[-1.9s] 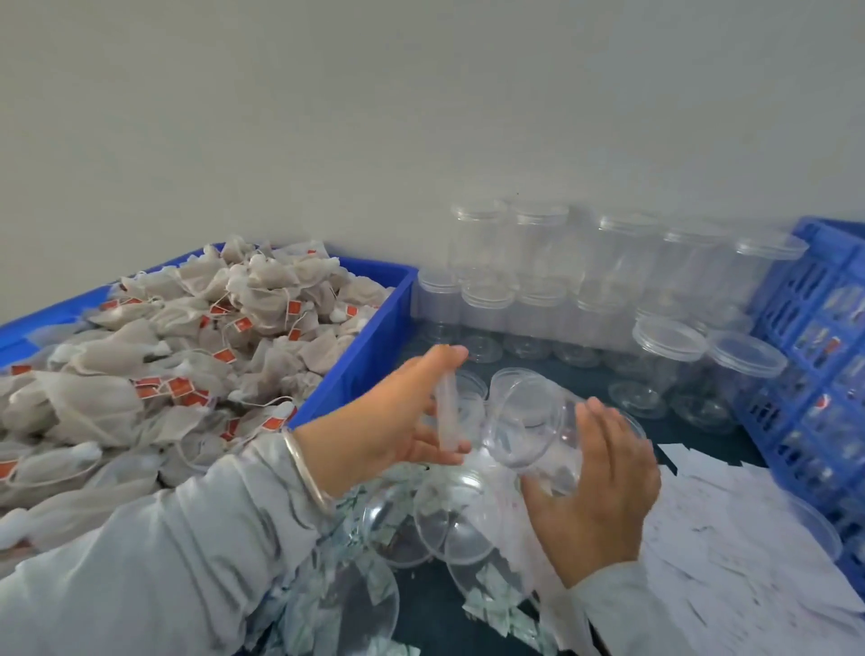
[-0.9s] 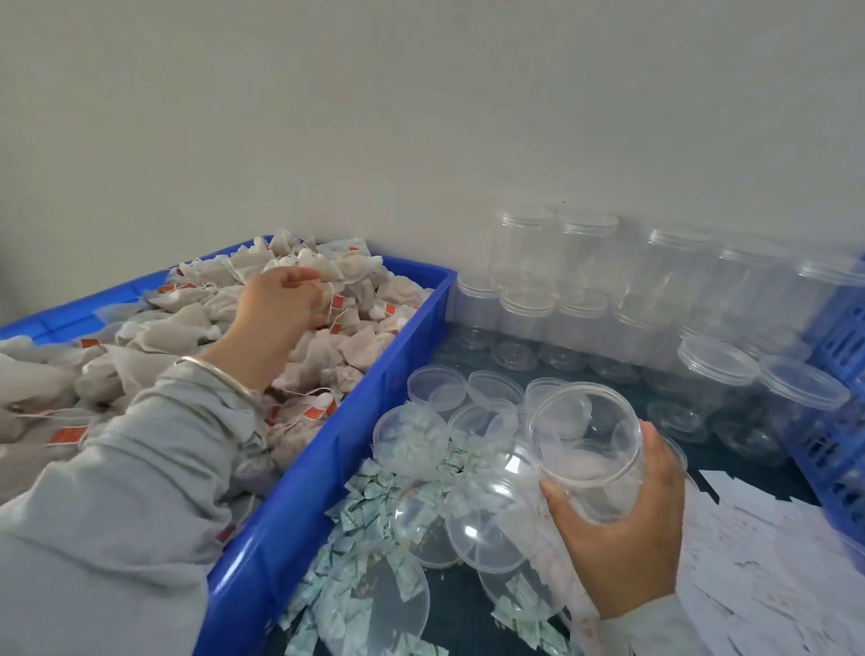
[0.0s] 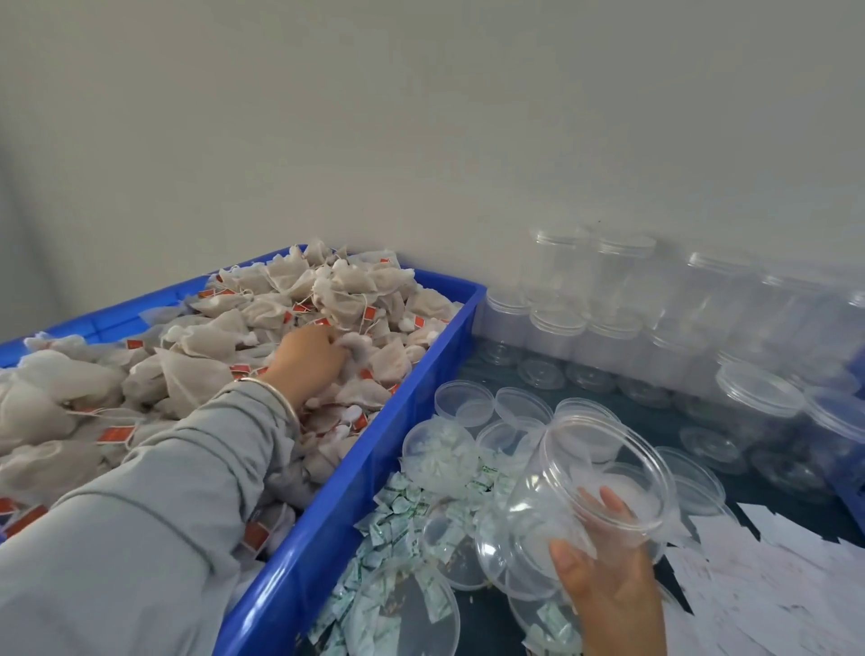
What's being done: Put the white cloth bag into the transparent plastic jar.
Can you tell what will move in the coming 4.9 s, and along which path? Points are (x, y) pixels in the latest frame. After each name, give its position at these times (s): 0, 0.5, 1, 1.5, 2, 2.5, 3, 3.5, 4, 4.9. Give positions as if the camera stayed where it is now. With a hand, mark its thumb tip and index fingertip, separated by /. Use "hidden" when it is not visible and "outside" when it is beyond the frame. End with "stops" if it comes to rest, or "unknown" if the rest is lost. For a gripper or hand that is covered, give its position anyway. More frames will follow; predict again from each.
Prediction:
transparent plastic jar: (584, 511) (556, 502) (555, 509) (546, 508) (546, 510) (544, 510) (536, 513) (537, 512) (547, 508) (565, 504)
white cloth bag: (346, 354) (474, 339) (541, 521) (554, 542) (555, 542) (554, 543) (544, 543) (555, 565) hidden hidden
white cloth bag: hidden hidden hidden hidden hidden (403, 321) (508, 380) (533, 516) (539, 512) (583, 530)
left hand: (338, 345)/(337, 364) (468, 360)/(481, 335) (543, 435)/(532, 388) (345, 337)/(363, 331) (368, 409)/(375, 398) (398, 309)/(407, 311) (492, 358)/(516, 360) (412, 302)/(423, 310) (376, 405)/(397, 380) (375, 348)/(392, 346)
right hand: (527, 543)/(584, 482) (500, 568)/(610, 487) (492, 579)/(587, 498) (504, 604)/(580, 491) (509, 604)/(581, 486) (495, 583)/(580, 487) (492, 598)/(575, 495) (492, 594)/(567, 490) (509, 594)/(559, 481) (512, 575)/(592, 489)

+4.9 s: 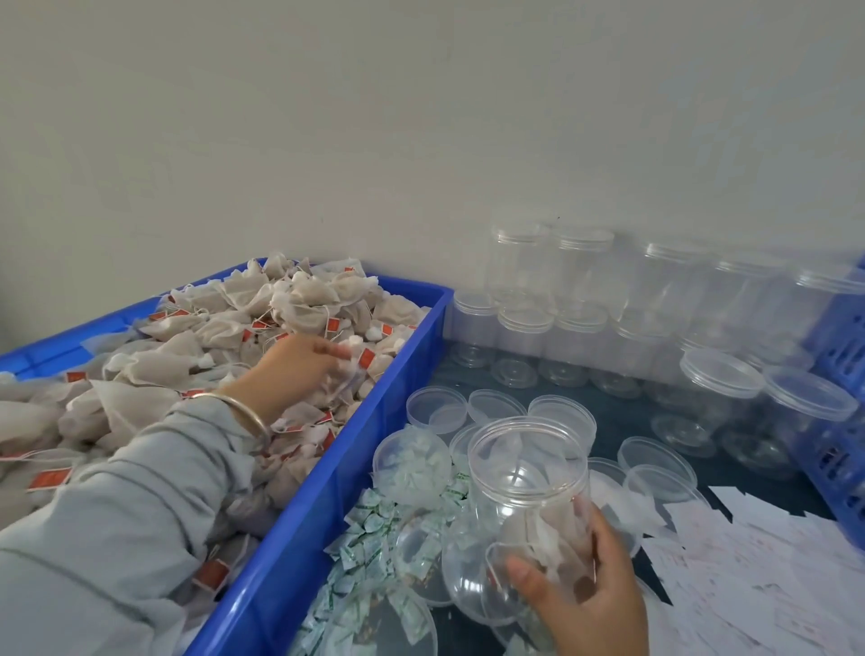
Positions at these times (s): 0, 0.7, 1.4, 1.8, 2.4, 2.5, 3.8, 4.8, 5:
transparent plastic jar: (535, 509) (517, 523) (537, 507) (523, 515) (515, 518) (514, 519) (505, 532) (533, 514) (528, 516)
white cloth bag: (554, 534) (541, 558) hidden hidden hidden hidden hidden hidden hidden
white cloth bag: (341, 371) (493, 465) (540, 543) (534, 545) (529, 546) (528, 547) (520, 551) (540, 553) (537, 554)
white cloth bag: hidden hidden hidden hidden hidden hidden (486, 456) (523, 478) (518, 477)
left hand: (337, 362)/(355, 357) (487, 427)/(484, 403) (328, 401)/(343, 388) (319, 440)/(326, 446) (316, 335)/(322, 320) (322, 337)/(333, 320) (458, 434)/(476, 418) (304, 419)/(305, 406) (303, 416)/(301, 420)
right hand: (484, 590)/(562, 490) (468, 609)/(552, 494) (489, 610)/(558, 503) (486, 604)/(555, 498) (484, 607)/(551, 500) (478, 608)/(550, 500) (448, 612)/(527, 507) (501, 614)/(560, 492) (489, 604)/(557, 504)

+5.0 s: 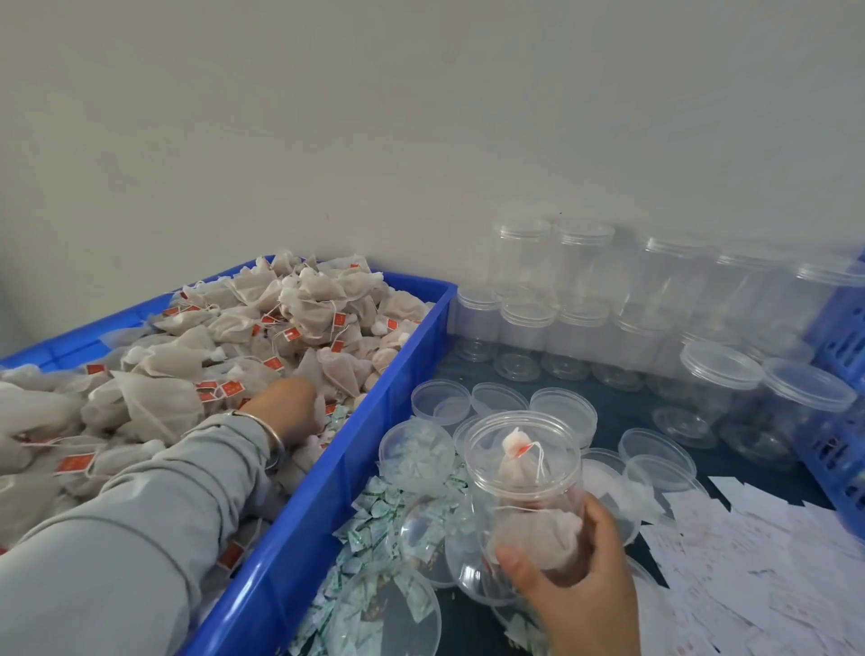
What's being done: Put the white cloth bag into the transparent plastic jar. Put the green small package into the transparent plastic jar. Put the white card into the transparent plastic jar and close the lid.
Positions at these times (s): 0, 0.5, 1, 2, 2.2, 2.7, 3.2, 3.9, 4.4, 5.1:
transparent plastic jar: (528, 500) (516, 503) (554, 483) (477, 429) (476, 433) (481, 442) (496, 463) (504, 471) stops
white cloth bag: (319, 410) (437, 361) (546, 488) (475, 438) (474, 443) (477, 452) hidden hidden hidden hidden
clear round jar lid: hidden hidden hidden (534, 597) (573, 567) (605, 598) stops
small green packet: hidden hidden hidden hidden (534, 635) (538, 627) (566, 411) (531, 454) (538, 448) (538, 455)
left hand: (312, 409)/(310, 412) (431, 361)/(428, 343) (473, 399)/(466, 370) (524, 444)/(476, 366) (516, 446)/(480, 368) (516, 460)/(484, 373) (531, 496)/(510, 388) (534, 503)/(513, 401) (544, 501)/(517, 399) (542, 516)/(516, 404)
right hand: (490, 582)/(557, 490) (468, 591)/(552, 492) (499, 568)/(573, 483) outside/(520, 626) (553, 595)/(555, 556) (531, 649)/(533, 645) (583, 428)/(582, 422) (716, 514)/(703, 505) (679, 580)/(702, 531) (728, 601)/(704, 561)

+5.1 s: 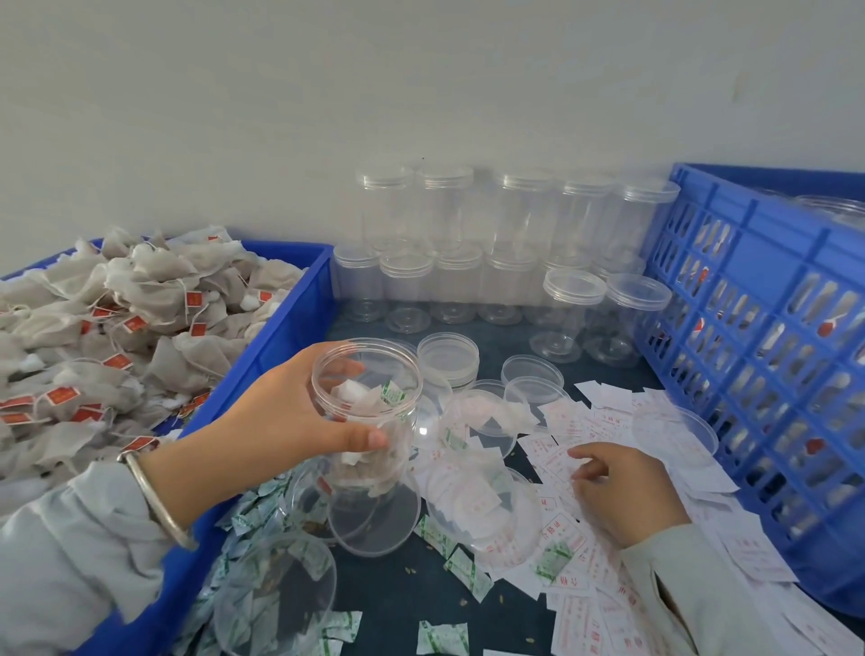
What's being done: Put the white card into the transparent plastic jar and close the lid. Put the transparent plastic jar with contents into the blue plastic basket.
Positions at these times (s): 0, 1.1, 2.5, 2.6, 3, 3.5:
transparent plastic jar: (366, 414) (357, 411) outside outside outside outside
white paper card: (561, 463) (349, 395) outside outside outside hidden
left hand: (391, 448)/(374, 350) (385, 433)/(368, 338) outside outside outside outside
right hand: (584, 480)/(566, 453) (458, 386)/(447, 355) outside outside outside outside

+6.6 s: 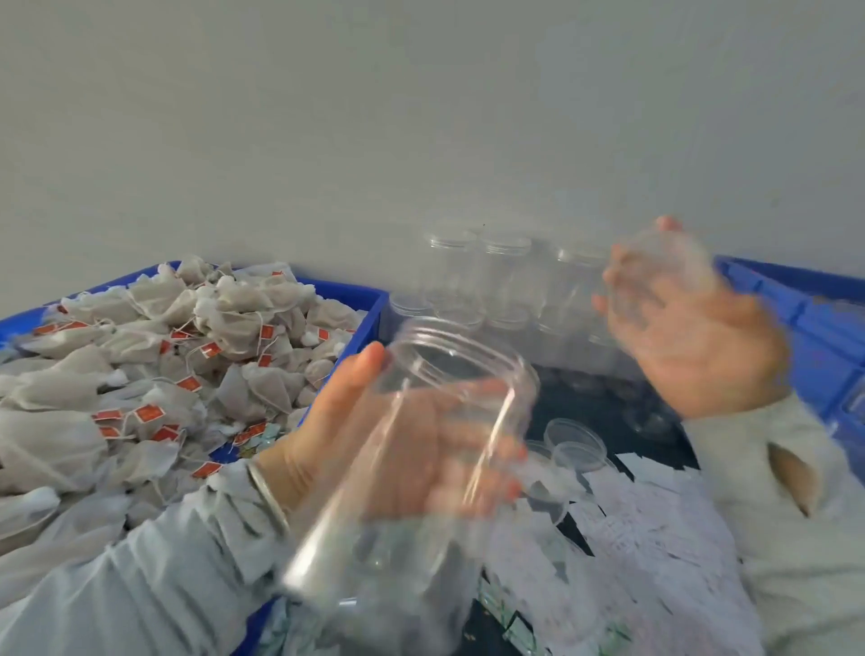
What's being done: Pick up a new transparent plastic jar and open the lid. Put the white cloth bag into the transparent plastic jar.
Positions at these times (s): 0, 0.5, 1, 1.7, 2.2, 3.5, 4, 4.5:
transparent plastic jar: (412, 480) (472, 449) (427, 489) (415, 454) (428, 463) (448, 482) (451, 473) (537, 493)
clear round jar lid: (660, 281) (619, 434) stops
white cloth bag: hidden hidden hidden (417, 467) (432, 477) (471, 515) (481, 520) hidden
white cloth bag: hidden hidden hidden (333, 317) (329, 285) (447, 480) (452, 481) hidden
bunch of white cloth bags: hidden hidden hidden hidden hidden (341, 324) (417, 324) (547, 484)
left hand: (426, 366)/(527, 391) (489, 458)/(465, 355) (257, 389)/(266, 378) (325, 330)/(337, 315) (326, 294)/(331, 286) (323, 350)/(327, 350) (422, 298)/(422, 295) (381, 474)/(383, 478)
right hand: (669, 294)/(652, 227) (442, 545)/(468, 402) (389, 586)/(435, 437) (370, 520)/(453, 398) (388, 525)/(462, 410) (397, 559)/(446, 430) (411, 553)/(487, 426) (494, 568)/(574, 451)

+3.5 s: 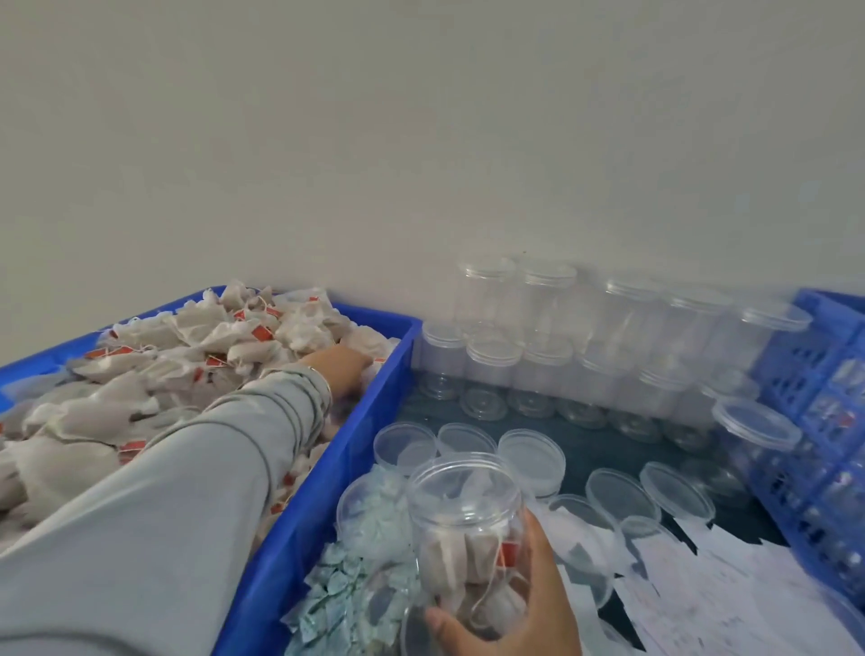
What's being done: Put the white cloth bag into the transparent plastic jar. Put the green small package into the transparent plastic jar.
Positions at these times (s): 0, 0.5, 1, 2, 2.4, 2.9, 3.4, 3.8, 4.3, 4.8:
transparent plastic jar: (472, 545) (478, 544) (585, 592) (609, 612) (568, 587) (593, 622) (583, 599) (834, 515) outside outside
bunch of white cloth bags: (370, 354) (439, 371) (585, 572) (614, 599) (575, 580) (596, 623) (571, 615) outside outside outside
white paper card: hidden hidden hidden hidden (675, 575) (729, 507) (593, 556) hidden hidden hidden
left hand: (351, 381)/(356, 381) (446, 342)/(445, 341) (396, 534)/(398, 536) outside/(593, 485) outside/(557, 503) outside/(588, 552) outside/(586, 540) outside/(821, 441) outside outside
right hand: (405, 644)/(467, 495) (420, 642)/(515, 491) outside/(620, 532) outside/(639, 556) (649, 626)/(662, 599) (787, 528)/(759, 519) (599, 589)/(580, 608) (862, 616)/(804, 543) outside outside

